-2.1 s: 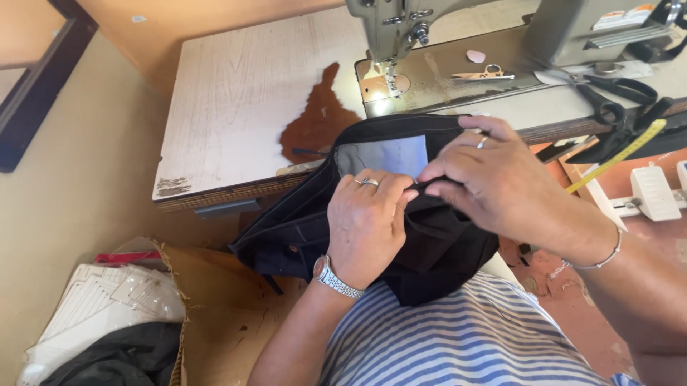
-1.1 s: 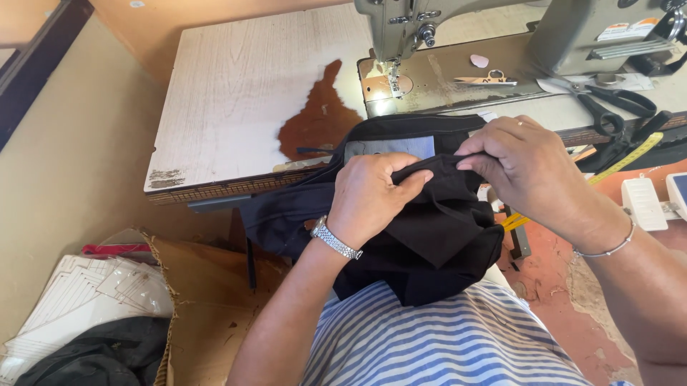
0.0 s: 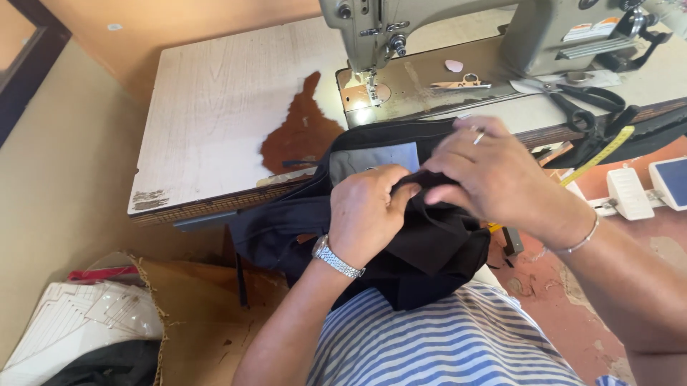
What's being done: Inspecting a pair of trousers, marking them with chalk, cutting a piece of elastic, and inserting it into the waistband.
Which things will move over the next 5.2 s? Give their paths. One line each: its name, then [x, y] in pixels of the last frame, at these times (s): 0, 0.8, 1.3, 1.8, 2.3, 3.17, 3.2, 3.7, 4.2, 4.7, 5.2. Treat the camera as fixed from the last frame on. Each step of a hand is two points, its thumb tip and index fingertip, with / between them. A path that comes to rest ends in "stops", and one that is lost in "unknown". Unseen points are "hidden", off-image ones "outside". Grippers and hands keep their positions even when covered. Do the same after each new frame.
left hand: [412, 189]/[404, 187] [413, 204]/[387, 182] [407, 197]/[397, 193] [403, 199]/[392, 195] [408, 200]/[396, 194] [398, 205]/[384, 208] [397, 205]/[383, 209] [410, 211]/[400, 206] [418, 225]/[386, 199] [407, 211]/[395, 208] [398, 214]/[385, 221]
right hand: [431, 188]/[435, 162] [425, 194]/[421, 182] [434, 194]/[427, 179] [438, 200]/[437, 170] [437, 206]/[437, 187] [422, 209]/[438, 183] [429, 204]/[446, 178] [433, 215]/[431, 206] [430, 207]/[423, 197] [438, 199]/[433, 189] [436, 207]/[448, 185]

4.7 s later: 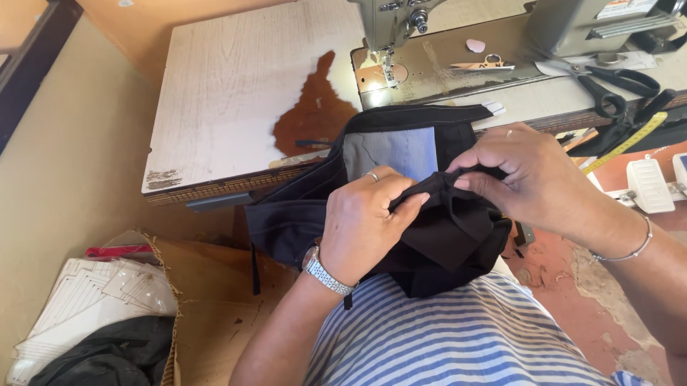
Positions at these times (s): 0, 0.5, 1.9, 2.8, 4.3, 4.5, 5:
left hand: [423, 195]/[410, 192] [413, 199]/[399, 205] [422, 218]/[387, 197] [423, 197]/[410, 191] [431, 197]/[419, 193] [431, 190]/[421, 186] [429, 198]/[425, 201]
right hand: [455, 184]/[451, 173] [453, 191]/[466, 169] [441, 194]/[433, 188] [447, 183]/[438, 177] [478, 181]/[470, 171] [468, 181]/[468, 177] [456, 183]/[456, 164]

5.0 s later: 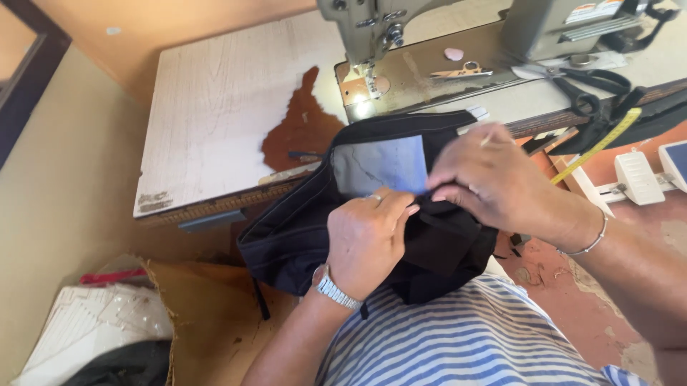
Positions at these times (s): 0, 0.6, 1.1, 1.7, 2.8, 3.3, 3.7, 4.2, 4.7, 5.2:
left hand: [412, 204]/[408, 207] [397, 213]/[397, 212] [394, 201]/[390, 203] [409, 213]/[404, 206] [396, 203]/[393, 200] [393, 211]/[391, 180] [409, 211]/[400, 182] [414, 216]/[397, 192] [399, 218]/[377, 204] [414, 216]/[399, 213]
right hand: [435, 188]/[434, 170] [465, 155]/[474, 170] [492, 134]/[490, 146] [428, 211]/[427, 204] [515, 132]/[498, 148] [470, 142]/[472, 156] [496, 147]/[485, 145] [443, 213]/[437, 209] [434, 201]/[419, 191] [428, 205]/[421, 193]

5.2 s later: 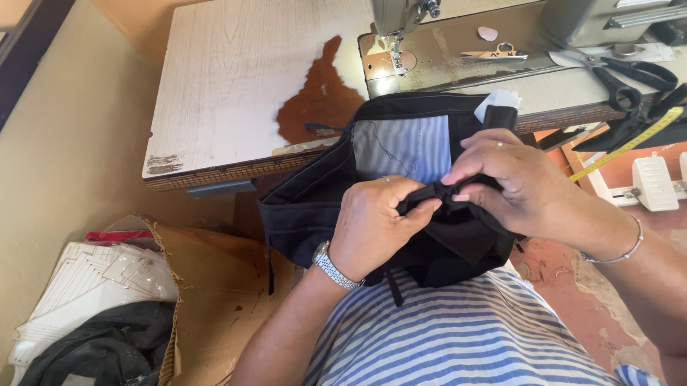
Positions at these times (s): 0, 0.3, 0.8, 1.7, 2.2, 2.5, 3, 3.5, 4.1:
black trousers: [401, 195] [411, 189] [408, 192] [398, 194] [401, 193] [404, 193] [404, 194] [395, 195] [419, 186]
left hand: [437, 203]/[422, 198] [428, 203]/[413, 204] [409, 201]/[403, 204] [433, 205]/[424, 199] [433, 206]/[395, 200] [407, 169]/[408, 191] [429, 179]/[429, 189] [423, 194]/[421, 202] [395, 198]/[391, 201]
right hand: [454, 193]/[449, 180] [501, 146]/[502, 133] [516, 110]/[513, 128] [450, 204]/[453, 198] [455, 183]/[453, 175] [456, 174]/[457, 168] [467, 158]/[460, 168] [531, 134]/[536, 130] [526, 99]/[550, 135]

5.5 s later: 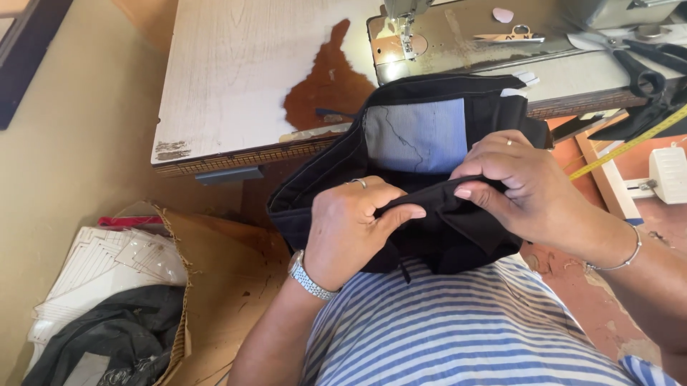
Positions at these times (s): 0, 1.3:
black trousers: [408, 188] [430, 179]
left hand: [425, 212]/[408, 203] [417, 194]/[400, 207]
right hand: [457, 189]/[455, 183] [559, 87]/[572, 82]

